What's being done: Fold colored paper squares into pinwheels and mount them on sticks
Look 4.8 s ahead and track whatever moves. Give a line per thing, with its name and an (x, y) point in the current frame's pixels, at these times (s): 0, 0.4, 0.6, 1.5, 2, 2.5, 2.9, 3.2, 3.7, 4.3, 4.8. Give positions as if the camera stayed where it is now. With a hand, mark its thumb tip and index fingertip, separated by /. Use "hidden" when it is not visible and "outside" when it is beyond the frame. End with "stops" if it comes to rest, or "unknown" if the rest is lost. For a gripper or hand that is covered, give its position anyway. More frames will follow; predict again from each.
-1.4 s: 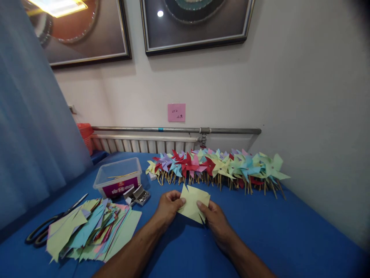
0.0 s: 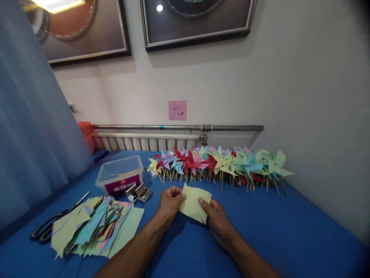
left hand: (190, 195)/(183, 196) (187, 196)/(184, 195) (182, 202)/(189, 200) (189, 201)/(190, 197) (192, 201)/(189, 202) (193, 199)/(189, 202) (193, 201)/(188, 202) (194, 200)/(188, 202) (194, 201)/(190, 203) stops
right hand: (199, 196)/(191, 194) (197, 196)/(189, 197) (197, 196)/(190, 198) (196, 199)/(195, 198) (194, 201)/(192, 199) (194, 200)/(191, 198) (194, 200)/(191, 198) (193, 201)/(191, 198) (199, 194)/(202, 197) (194, 201)/(192, 203) (196, 199)/(194, 198)

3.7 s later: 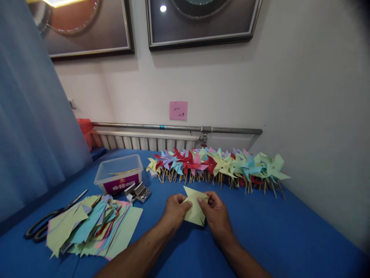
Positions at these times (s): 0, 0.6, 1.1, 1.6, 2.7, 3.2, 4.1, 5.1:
right hand: (198, 195)/(201, 198) (194, 202)/(192, 204) (195, 199)/(193, 198) (194, 200)/(195, 200) (196, 203)/(196, 198) (198, 196)/(201, 191) (192, 203)/(195, 197) (195, 202)/(193, 207)

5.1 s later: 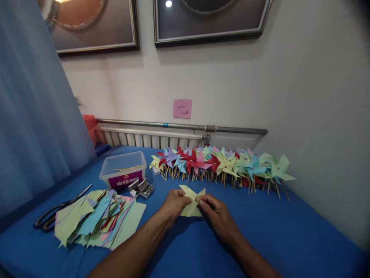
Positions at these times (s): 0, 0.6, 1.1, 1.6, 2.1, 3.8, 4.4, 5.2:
right hand: (199, 200)/(196, 205) (196, 199)/(199, 206) (197, 200)/(201, 206) (197, 202)/(201, 208) (201, 194)/(203, 184) (196, 199)/(196, 191) (193, 208)/(189, 205) (197, 198)/(196, 206)

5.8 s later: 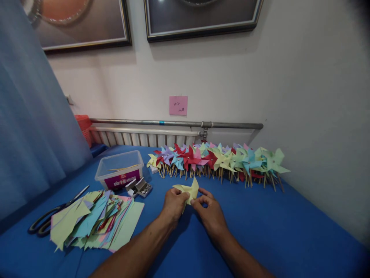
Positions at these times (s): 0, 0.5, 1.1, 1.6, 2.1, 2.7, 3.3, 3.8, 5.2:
right hand: (193, 200)/(194, 207) (193, 200)/(196, 208) (192, 198)/(193, 208) (196, 192)/(195, 189) (193, 197)/(191, 204) (194, 198)/(195, 206) (194, 196)/(198, 196) (192, 196)/(196, 191) (193, 195)/(194, 202)

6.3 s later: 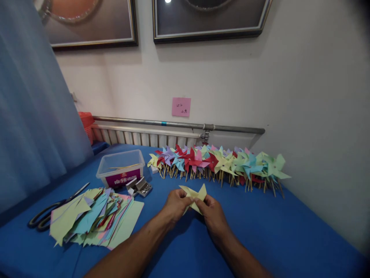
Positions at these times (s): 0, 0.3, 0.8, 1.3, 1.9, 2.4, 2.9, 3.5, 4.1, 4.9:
left hand: (196, 198)/(192, 200) (195, 196)/(190, 199) (195, 197)/(189, 199) (196, 197)/(189, 200) (185, 187)/(183, 193) (148, 183)/(148, 184) (143, 185)/(143, 186) (147, 187)/(146, 188) (175, 198)/(174, 201) (171, 203)/(176, 205)

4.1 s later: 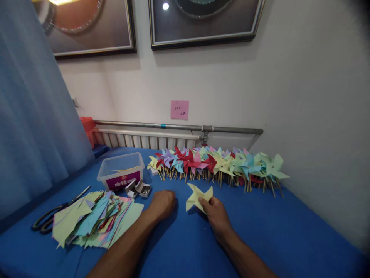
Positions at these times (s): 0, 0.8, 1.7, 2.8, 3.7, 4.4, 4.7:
small metal thumbtack: hidden (172, 205) (193, 200) (192, 200) (192, 200) hidden hidden
left hand: (174, 200)/(173, 202) (171, 205)/(175, 207) (190, 198)/(192, 201) (189, 198)/(191, 201) (189, 198)/(189, 203) stops

